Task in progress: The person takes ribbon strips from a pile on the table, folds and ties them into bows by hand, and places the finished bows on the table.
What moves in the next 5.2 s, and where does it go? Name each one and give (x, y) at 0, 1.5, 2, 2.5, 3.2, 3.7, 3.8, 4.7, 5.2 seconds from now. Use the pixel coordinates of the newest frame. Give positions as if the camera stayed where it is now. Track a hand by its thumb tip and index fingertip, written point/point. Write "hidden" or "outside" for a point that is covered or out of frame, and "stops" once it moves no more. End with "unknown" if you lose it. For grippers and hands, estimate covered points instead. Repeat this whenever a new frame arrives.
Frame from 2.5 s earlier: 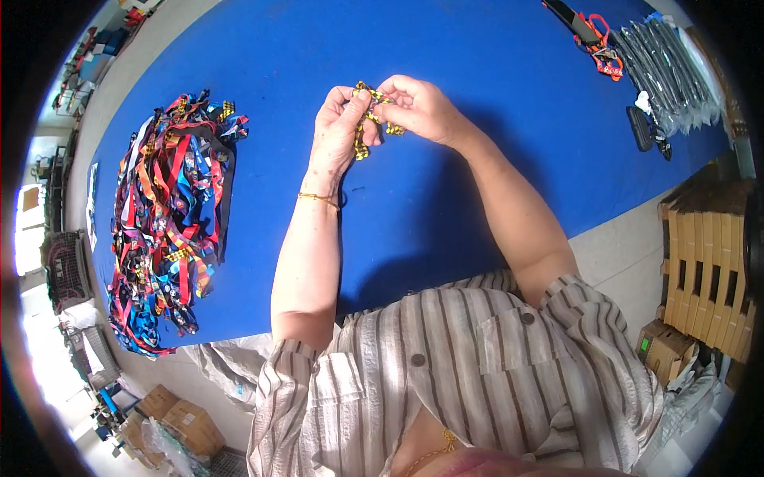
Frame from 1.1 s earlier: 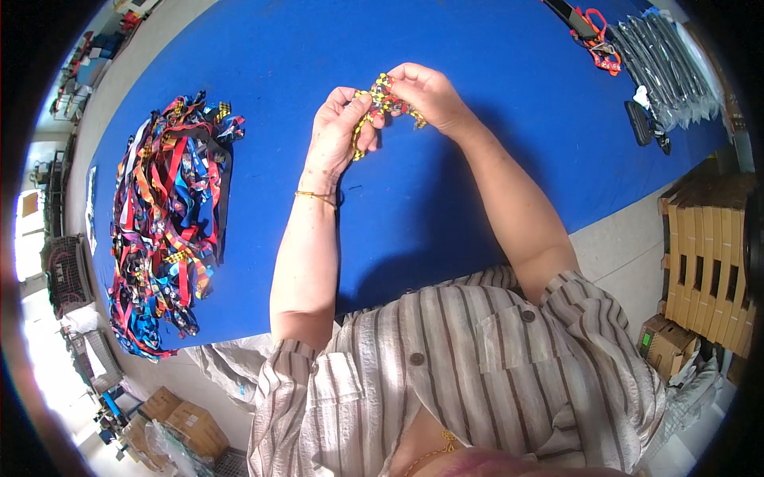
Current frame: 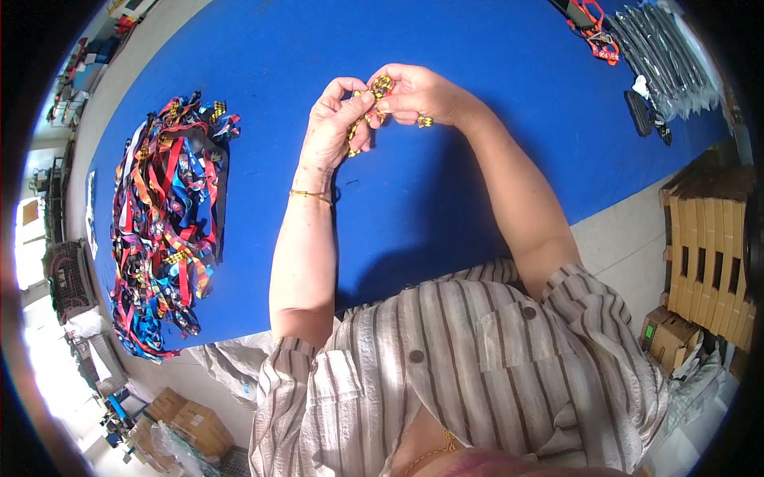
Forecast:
yellow and black checkered ribbon: (374, 100) (368, 106) (354, 113) (356, 103) (353, 109) (354, 106) (353, 106) (367, 96) (377, 111)
left hand: (367, 94)/(367, 89) (367, 96)/(363, 99) (350, 93)/(349, 97) (355, 96)/(344, 100) (350, 95)/(347, 101) (355, 97)/(342, 102) (357, 99)/(343, 104) (367, 102)/(349, 106) (361, 112)/(355, 114)
right hand: (379, 105)/(371, 95) (372, 84)/(371, 83) (368, 105)/(369, 97) (372, 102)/(364, 92) (368, 102)/(361, 96) (370, 98)/(365, 93) (370, 98)/(365, 91) (375, 107)/(364, 86) (365, 89)/(364, 98)

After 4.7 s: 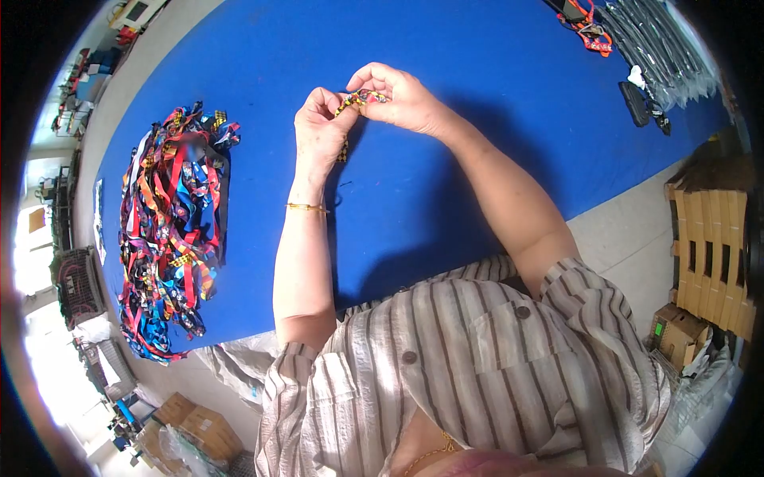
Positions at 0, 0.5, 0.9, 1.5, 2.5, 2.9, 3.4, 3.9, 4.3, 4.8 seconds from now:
yellow and black checkered ribbon: (356, 100) (365, 113) (364, 112) (365, 112) (353, 99) (357, 120) (354, 117) (360, 123) (363, 123) (358, 106)
left hand: (356, 106)/(339, 110) (350, 115)/(343, 118) (355, 118)/(351, 116) (361, 119)/(356, 117) (350, 111)/(345, 105) (348, 108)/(350, 96) (346, 113)/(348, 111) (354, 116)/(355, 118) (357, 117)/(358, 117) (336, 105)/(345, 109)
right hand: (364, 110)/(352, 91) (352, 93)/(353, 102) (355, 98)/(359, 110) (359, 99)/(365, 107) (362, 74)/(365, 75) (356, 88)/(358, 88) (357, 90)/(354, 91) (359, 98)/(357, 98) (364, 105)/(355, 99) (362, 89)/(359, 91)

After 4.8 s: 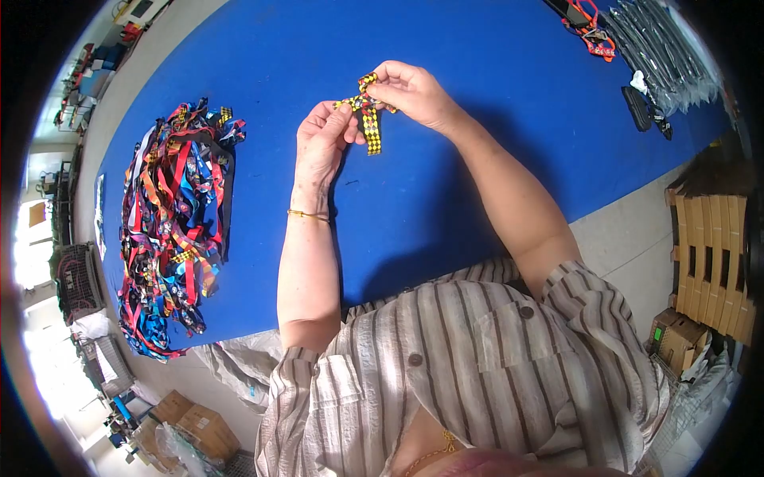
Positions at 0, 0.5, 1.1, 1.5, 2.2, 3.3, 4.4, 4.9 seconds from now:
yellow and black checkered ribbon: (365, 105) (358, 99) (356, 105) (357, 108) (359, 108) (355, 102) (358, 104) (350, 103)
left hand: (344, 104)/(353, 107) (331, 98)/(335, 97) (343, 101)/(359, 109) (340, 100)/(358, 111) (350, 103)/(364, 115) (325, 99)/(335, 99) (345, 104)/(334, 101) (350, 100)/(354, 102)

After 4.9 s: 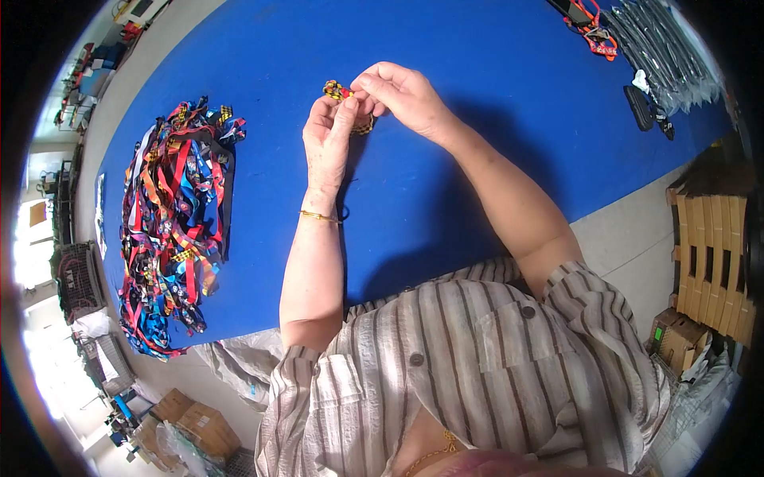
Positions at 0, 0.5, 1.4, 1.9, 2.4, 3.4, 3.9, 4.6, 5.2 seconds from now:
yellow and black checkered ribbon: (350, 101) (371, 110) (358, 100) (362, 101) (361, 100) (359, 103) (357, 105) stops
left hand: (350, 99)/(355, 101) (361, 108)/(368, 111) (343, 101)/(349, 103) (347, 103)/(356, 101) (350, 107)/(360, 102) (340, 105)/(345, 105) (332, 100)/(345, 106) (324, 100)/(348, 109) (319, 100)/(343, 116)
right hand: (360, 83)/(356, 90) (366, 88)/(366, 90) (377, 86)/(365, 72) (379, 80)/(365, 69) (378, 76)/(365, 69) (378, 80)/(366, 74) (374, 86)/(360, 82) (366, 84)/(360, 90) (364, 84)/(359, 89)

